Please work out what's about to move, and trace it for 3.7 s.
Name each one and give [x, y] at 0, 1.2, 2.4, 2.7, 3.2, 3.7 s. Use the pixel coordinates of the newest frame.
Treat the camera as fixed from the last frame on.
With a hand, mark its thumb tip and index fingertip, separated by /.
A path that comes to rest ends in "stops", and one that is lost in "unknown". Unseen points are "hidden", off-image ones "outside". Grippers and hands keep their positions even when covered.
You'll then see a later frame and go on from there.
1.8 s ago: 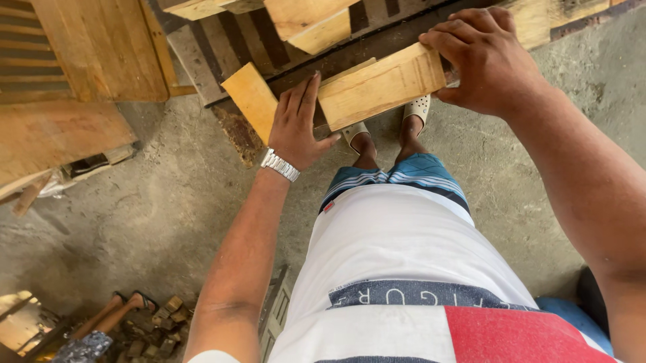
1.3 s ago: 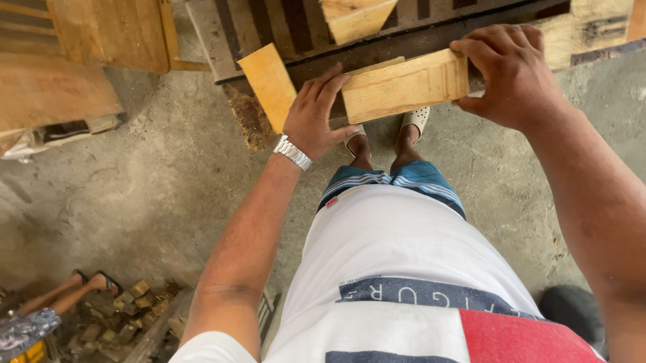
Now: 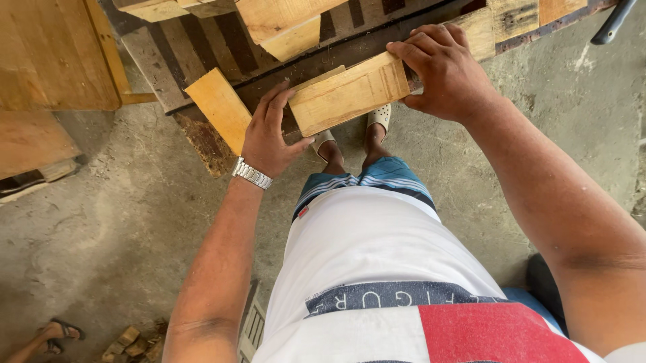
light wooden block: [348, 94] [351, 74] stops
yellow-handled claw hammer: [614, 22] outside outside outside outside [488, 111]
steel nail: hidden hidden hidden outside [430, 55] [420, 71]
left hand: [311, 143]/[291, 89] outside outside outside [410, 67]/[412, 61] [408, 71]/[412, 64]
right hand: [406, 98]/[393, 44] outside outside outside [600, 89]/[601, 68] [475, 148]/[478, 129]

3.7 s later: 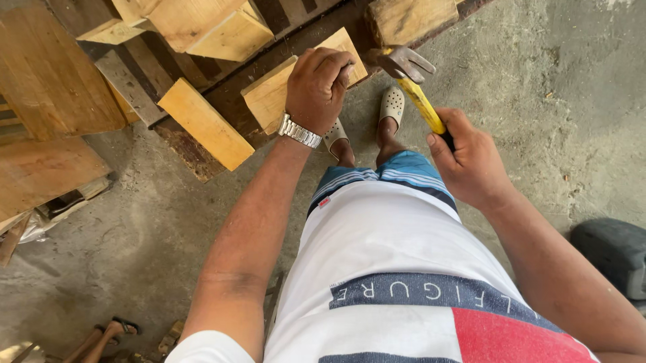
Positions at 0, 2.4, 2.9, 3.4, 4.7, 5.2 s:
yellow-handled claw hammer: [422, 103] [432, 105] [520, 66] [615, 117] [414, 97] [481, 61]
right hand: [432, 139]/[435, 118] [437, 120]/[436, 112] [495, 103]/[486, 97] [586, 99]/[577, 111] [448, 115]/[455, 116] [462, 102]/[451, 95]

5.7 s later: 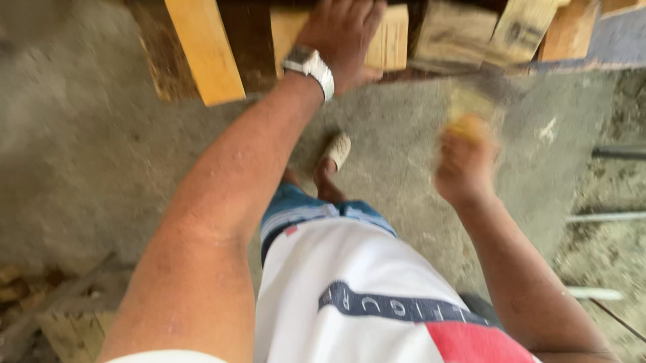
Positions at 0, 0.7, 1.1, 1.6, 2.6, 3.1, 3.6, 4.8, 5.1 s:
yellow-handled claw hammer: [470, 119] [426, 97] [413, 103] [418, 100] [535, 205] [500, 255] [552, 169] [400, 127] [398, 137]
right hand: [440, 136]/[441, 139] [424, 123]/[431, 130] [408, 127]/[415, 136] [413, 123]/[418, 133] [530, 206]/[523, 219] [494, 254]/[488, 261] [542, 176]/[537, 190] [387, 157]/[394, 165] [383, 166]/[389, 174]

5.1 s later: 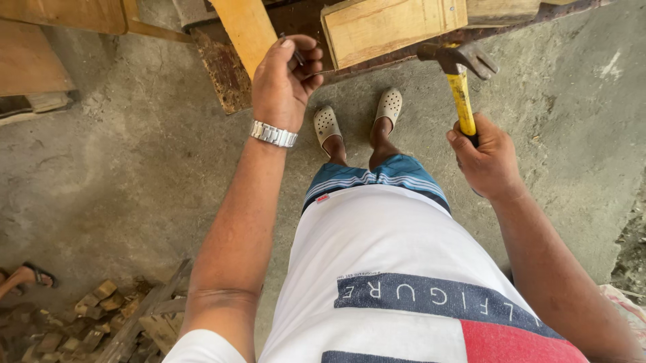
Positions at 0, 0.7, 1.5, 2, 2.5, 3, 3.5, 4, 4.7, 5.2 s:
light wooden block: [394, 26] [394, 26] [394, 26] [394, 26] [403, 10] [394, 20] [388, 25] [383, 30] [382, 27] [381, 25]
yellow-handled claw hammer: [462, 103] [478, 3] outside outside outside outside outside outside outside outside
steel nail: [296, 53] [322, 42] hidden hidden hidden hidden [347, 1] stops
left hand: [287, 45]/[307, 43] [330, 43]/[332, 38] unknown
right hand: [451, 135]/[457, 141] [500, 40]/[490, 33] outside outside outside outside outside outside outside outside

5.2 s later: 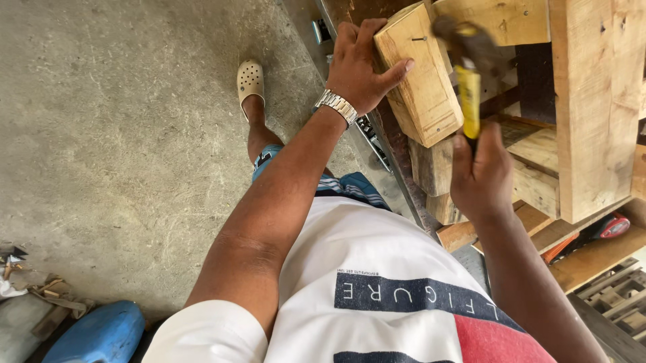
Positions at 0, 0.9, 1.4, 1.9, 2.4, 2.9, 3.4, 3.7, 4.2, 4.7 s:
light wooden block: [419, 75] [419, 72] [424, 72] [434, 74] [434, 77] [437, 77] [446, 79] [444, 81] [453, 90] [428, 32]
yellow-handled claw hammer: [469, 101] [466, 101] [491, 122] [493, 82] [614, 167] [446, 113] [524, 104] [468, 101] [444, 266] [460, 275]
left hand: [409, 66]/[385, 24] [416, 74]/[380, 20] [426, 84]/[380, 24] [433, 85]/[386, 24] [429, 87]/[385, 30] [434, 89]/[392, 27] [438, 88]/[397, 23] [438, 88]/[399, 24] [409, 112]/[456, 57] [391, 52]/[452, 14]
right hand: [462, 137]/[466, 144] [459, 142]/[464, 144] [478, 139]/[484, 134] [484, 140]/[491, 145] [543, 158]/[540, 150] [464, 155]/[463, 167] [489, 136]/[493, 129] [460, 130]/[469, 121] [444, 286]/[449, 285] [436, 287]/[459, 286]

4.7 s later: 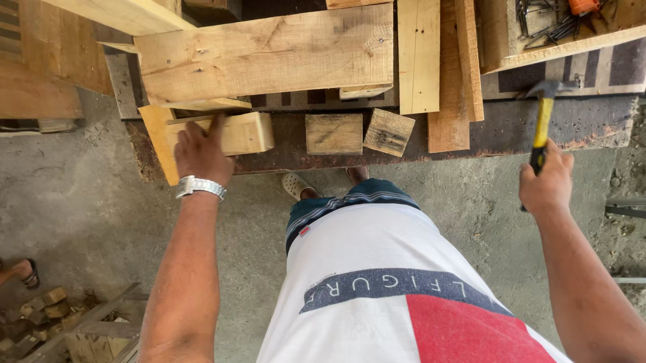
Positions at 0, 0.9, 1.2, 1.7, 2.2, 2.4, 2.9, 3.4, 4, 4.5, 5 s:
light wooden block: [222, 136] [204, 136] stops
yellow-handled claw hammer: [542, 129] [488, 168] [488, 168] [488, 168] [488, 168] [488, 168] [488, 168] [488, 168] [488, 168] [488, 168] hidden
larger weathered wood block: [334, 134] [313, 152] [313, 152] [321, 148] stops
smaller weathered wood block: [389, 132] [350, 153] [350, 155] [360, 149] [361, 146] [362, 146] [361, 141] [358, 143] [358, 148] [359, 145] [368, 150]
left hand: [233, 158]/[219, 114] [307, 182]/[299, 131] [306, 182]/[299, 131] [315, 177]/[310, 125] [320, 173]/[312, 113] [309, 179]/[296, 130] [214, 181]/[202, 166] [244, 200]/[242, 185] [257, 203]/[254, 189] [257, 272]/[255, 265] [245, 311]/[252, 311]
right hand: [527, 171]/[553, 140] [342, 176]/[337, 130] [348, 175]/[343, 128] [363, 172]/[356, 119] [361, 170]/[355, 118] [362, 169]/[353, 118] [357, 170]/[354, 116] [352, 172]/[351, 120] [361, 175]/[354, 119] [368, 173]/[355, 117] [354, 175]/[343, 133]

